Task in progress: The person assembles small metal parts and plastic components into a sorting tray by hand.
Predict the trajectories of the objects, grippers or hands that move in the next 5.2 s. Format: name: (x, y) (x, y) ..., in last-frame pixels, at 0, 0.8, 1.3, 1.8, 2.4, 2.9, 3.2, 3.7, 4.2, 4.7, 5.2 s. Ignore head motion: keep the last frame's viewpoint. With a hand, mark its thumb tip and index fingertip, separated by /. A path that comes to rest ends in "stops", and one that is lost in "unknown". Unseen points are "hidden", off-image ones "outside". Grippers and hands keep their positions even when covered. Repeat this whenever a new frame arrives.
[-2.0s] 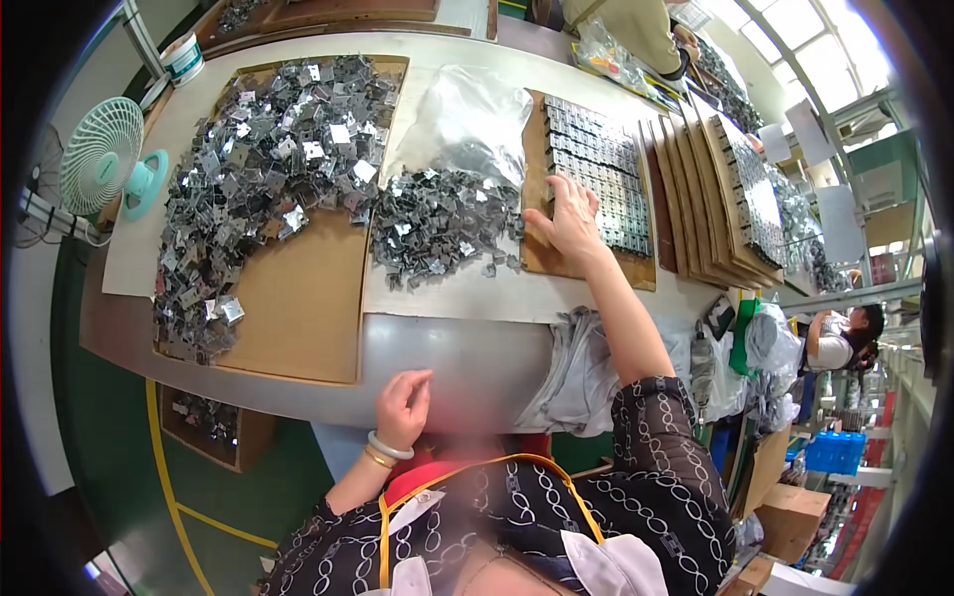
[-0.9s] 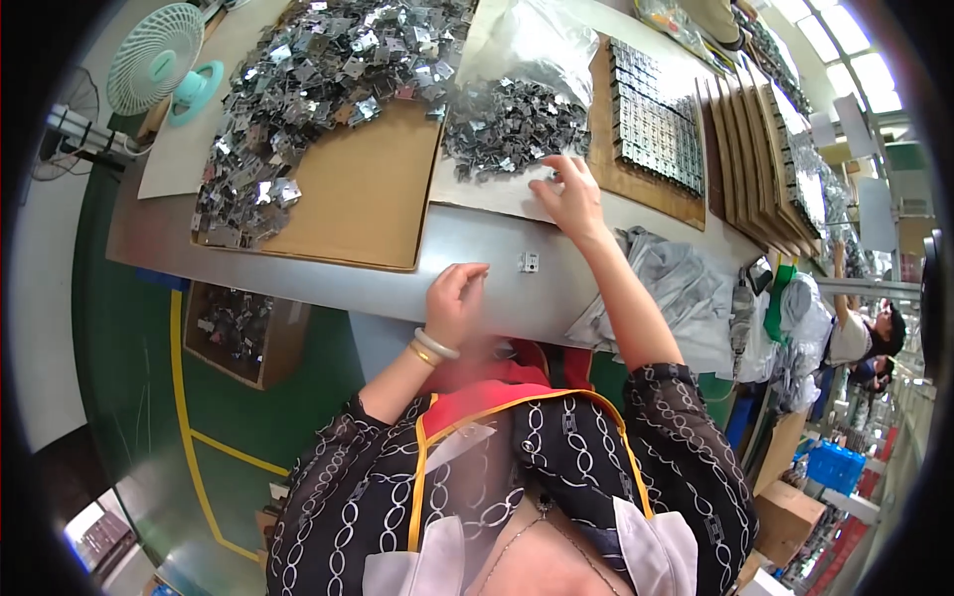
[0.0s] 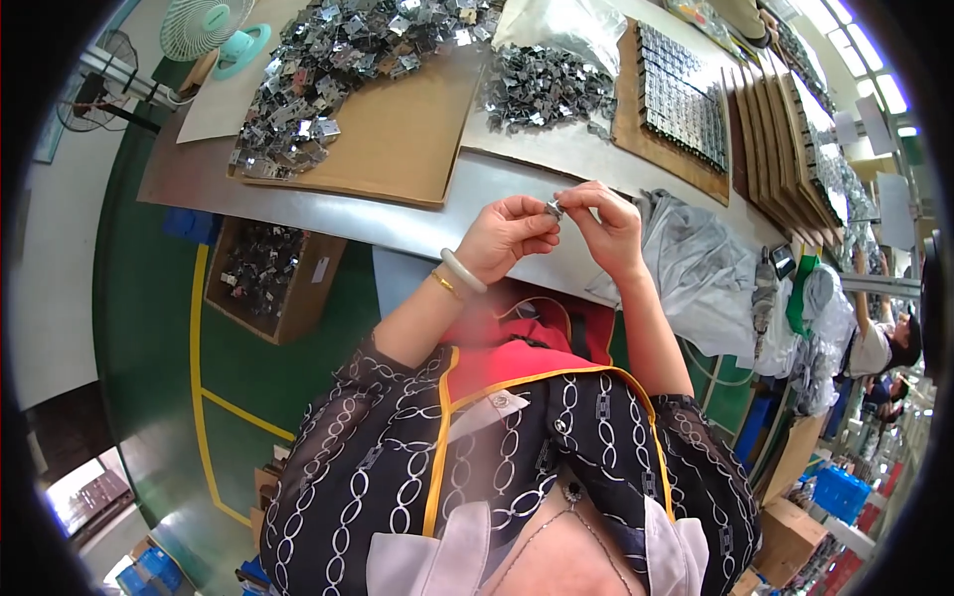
small dark metal clip: (553, 209) (564, 227) (563, 235) (573, 237) (578, 213) (566, 216) (563, 217) (564, 220) hidden hidden hidden
square metal bracket: hidden hidden hidden (414, 116) (555, 212) (555, 224) (553, 223) (556, 226) (568, 217) (568, 259) (538, 254)
left hand: (542, 215)/(549, 210) (367, 95)/(335, 89) (376, 111)/(373, 103) (403, 116)/(405, 98) (547, 225)/(547, 202) (553, 234)/(559, 211) (552, 231)/(557, 211) (554, 231)/(558, 215) (552, 235)/(559, 220) (554, 269)/(566, 261) (530, 260)/(537, 243)
right hand: (569, 206)/(565, 198) (574, 229)/(587, 213) (572, 235)/(586, 219) (580, 237)/(592, 223) (586, 214)/(603, 206) (571, 221)/(591, 215) (570, 223)/(588, 218) (571, 220)/(587, 218) (575, 225)/(589, 208) (558, 264)/(564, 243) (550, 272)/(549, 230)

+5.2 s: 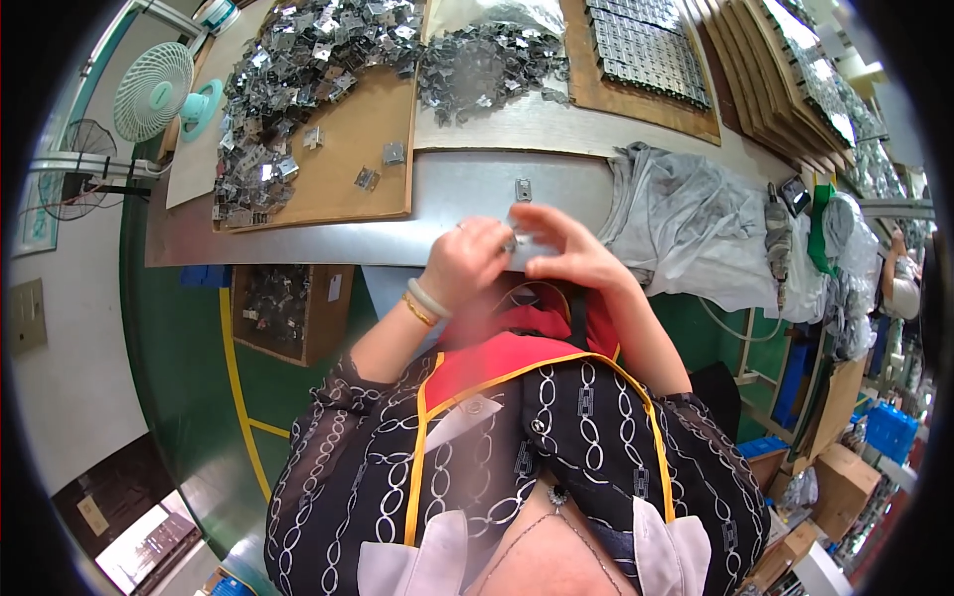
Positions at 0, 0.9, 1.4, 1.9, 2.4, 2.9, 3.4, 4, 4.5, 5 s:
square metal bracket: (511, 241) (538, 198) (538, 198) (538, 198) (538, 198) (538, 198) (538, 198) (538, 198) (538, 198) hidden
left hand: (505, 249)/(507, 230) (535, 197)/(525, 178) (525, 181)/(523, 158) (549, 205)/(547, 203) (533, 186)/(532, 185) (529, 177)/(528, 174) (519, 179)/(517, 172) (514, 195)/(514, 187) (479, 192)/(479, 172) (400, 173)/(403, 152)
right hand: (528, 257)/(522, 212) (569, 134)/(570, 112) (561, 164)/(560, 159) (565, 198)/(566, 190) (558, 184)/(559, 176) (541, 170)/(548, 162) (535, 180)/(537, 157) (545, 196)/(538, 175) (558, 188)/(572, 165) (571, 206)/(582, 188)

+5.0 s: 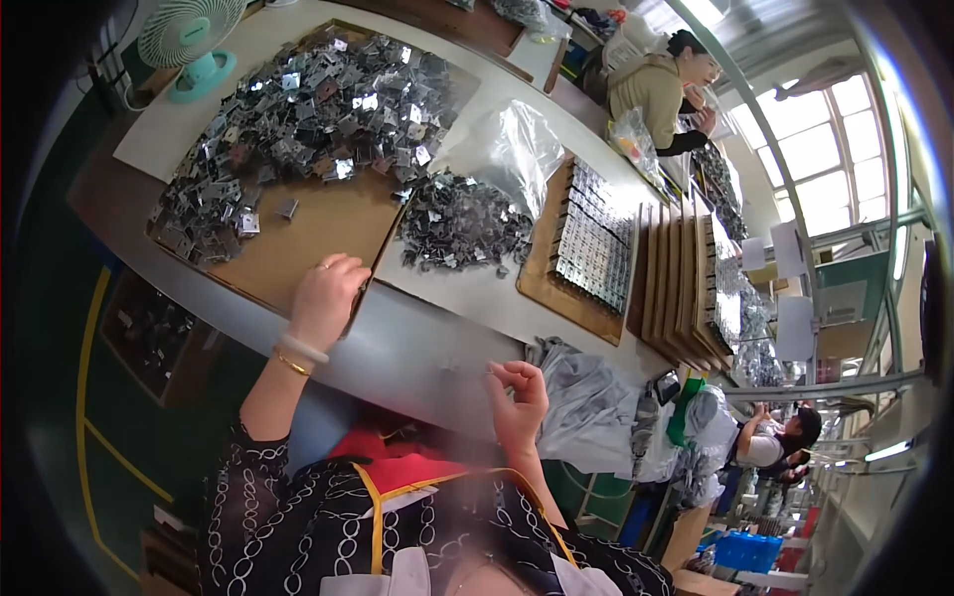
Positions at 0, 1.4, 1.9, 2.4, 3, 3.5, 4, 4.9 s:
square metal bracket: hidden (418, 331) (427, 346) (433, 358) (454, 370) hidden hidden hidden
left hand: (351, 288)/(363, 269) (403, 308)/(423, 321) (423, 353)/(425, 337) (434, 371)/(437, 350) (448, 383)/(449, 359) (461, 375)/(464, 355) stops
right hand: (489, 377)/(505, 367) (495, 365)/(511, 353) (490, 364)/(506, 353) (484, 370)/(499, 358) (489, 381)/(504, 372) (500, 370)/(517, 360) stops

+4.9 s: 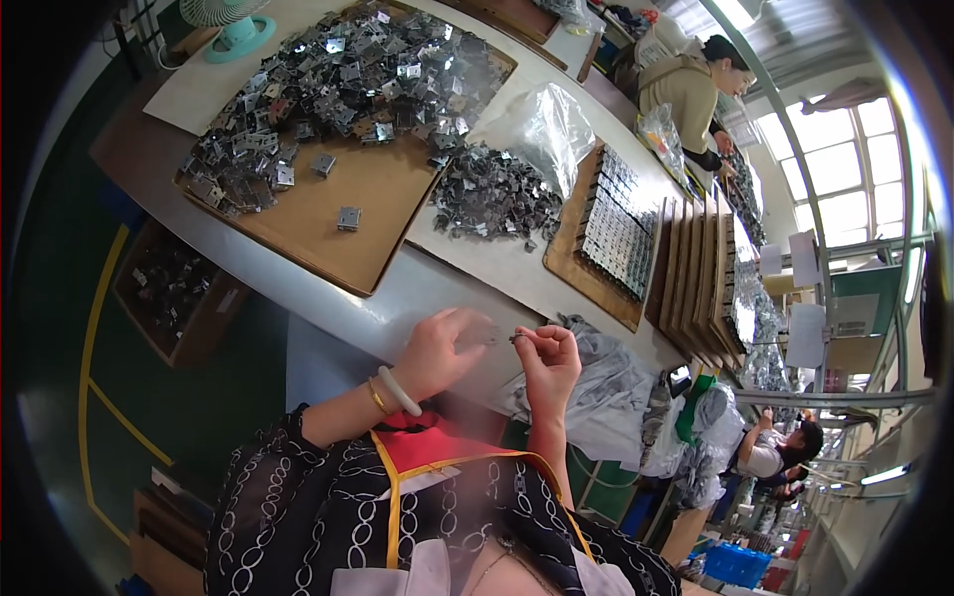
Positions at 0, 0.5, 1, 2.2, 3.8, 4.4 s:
small dark metal clip: (514, 337) hidden hidden (514, 328) (529, 338) (544, 352)
left hand: (479, 344)/(483, 321) (475, 339)/(481, 317) (475, 342)/(482, 319) (476, 338)/(482, 317) (481, 350)/(489, 325) (501, 355)/(513, 331)

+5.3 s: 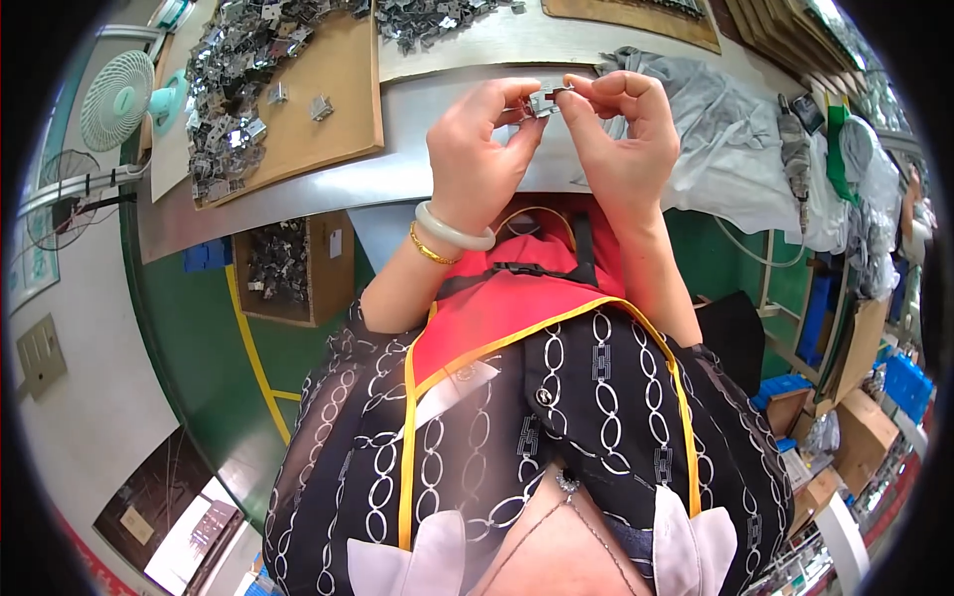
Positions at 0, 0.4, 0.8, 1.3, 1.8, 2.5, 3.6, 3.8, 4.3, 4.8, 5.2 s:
square metal bracket: (538, 104) (541, 101) (552, 95) (554, 106) (555, 116) (549, 147) (512, 108) stops
left hand: (539, 115)/(536, 83) (541, 110)/(537, 82) (551, 105)/(554, 80) (541, 136)/(545, 113) (533, 136)/(534, 117) (528, 165)/(534, 150) (512, 122)/(516, 84) (511, 129)/(515, 68) (486, 96)/(478, 76) (503, 117)/(507, 109) (517, 109)/(517, 103)
right hand: (569, 93)/(599, 84) (564, 93)/(592, 86) (573, 86)/(599, 85) (553, 120)/(575, 92) (543, 128)/(546, 98) (536, 163)/(533, 129) (530, 115)/(534, 75) (535, 23)/(550, 0) (532, 40)/(528, 22) (517, 114)/(499, 86) (554, 98)/(549, 75)

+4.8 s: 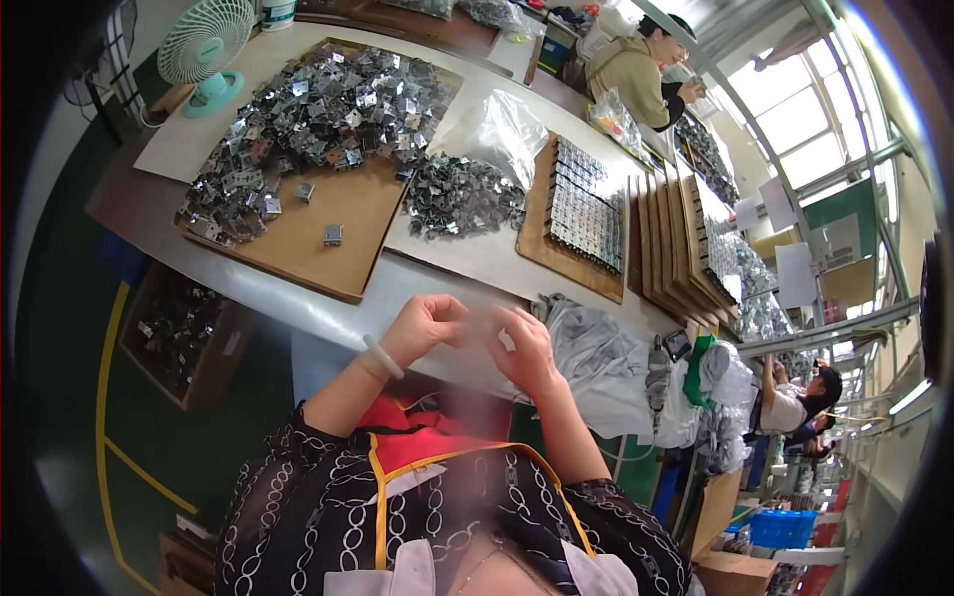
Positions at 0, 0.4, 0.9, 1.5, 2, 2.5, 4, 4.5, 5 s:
square metal bracket: (332, 234) (332, 234) (332, 234) (332, 234) (363, 240) (466, 299) (497, 316) (492, 341) (484, 367)
small dark metal clip: hidden (503, 323) (495, 290) (495, 311) (495, 326) (499, 297) hidden hidden hidden
left hand: (468, 327)/(471, 321) (484, 327)/(485, 323) (479, 299)/(481, 294) (422, 275)/(420, 262) (352, 233)/(355, 226) (464, 305)/(463, 281) (480, 328)/(493, 318) (475, 352)/(487, 345) (471, 373)/(480, 369)
right hand: (484, 331)/(484, 309) (509, 327)/(513, 311) (521, 307)/(533, 286) (497, 321)/(509, 305) (501, 326)/(516, 311) (505, 298)/(524, 290) (487, 324)/(498, 300) (477, 350)/(485, 325) (470, 371)/(478, 346)

